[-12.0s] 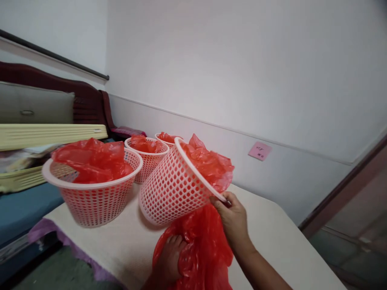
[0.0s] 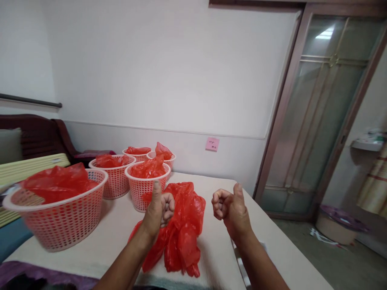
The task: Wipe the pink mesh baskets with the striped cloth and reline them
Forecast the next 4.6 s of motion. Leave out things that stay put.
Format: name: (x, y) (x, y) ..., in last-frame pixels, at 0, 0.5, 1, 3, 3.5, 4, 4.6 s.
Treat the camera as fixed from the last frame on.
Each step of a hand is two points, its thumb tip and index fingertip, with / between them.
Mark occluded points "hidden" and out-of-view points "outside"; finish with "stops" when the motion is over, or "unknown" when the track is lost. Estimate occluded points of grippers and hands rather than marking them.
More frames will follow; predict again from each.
pile of red plastic bags: (180, 227) (180, 227) (180, 227) (180, 227) (180, 227) (180, 227) (173, 214)

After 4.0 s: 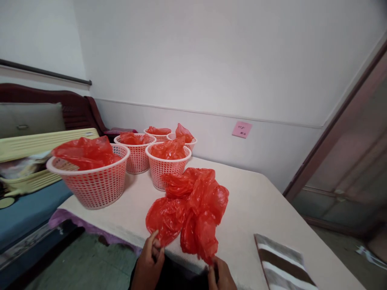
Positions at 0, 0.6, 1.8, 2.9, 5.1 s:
pink mesh basket with red liner: (169, 164) (169, 164) (169, 164) (169, 164) (249, 201)
pile of red plastic bags: (190, 209) (192, 201) (192, 200) (193, 198) (186, 197)
left hand: (162, 246)/(159, 233) (177, 233)/(175, 221) (175, 225)/(169, 217) (163, 186)/(163, 182) (229, 201)/(230, 198)
right hand: (211, 262)/(209, 256) (197, 236)/(200, 225) (203, 209)/(206, 205) (199, 211)/(199, 209) (203, 214)/(204, 205)

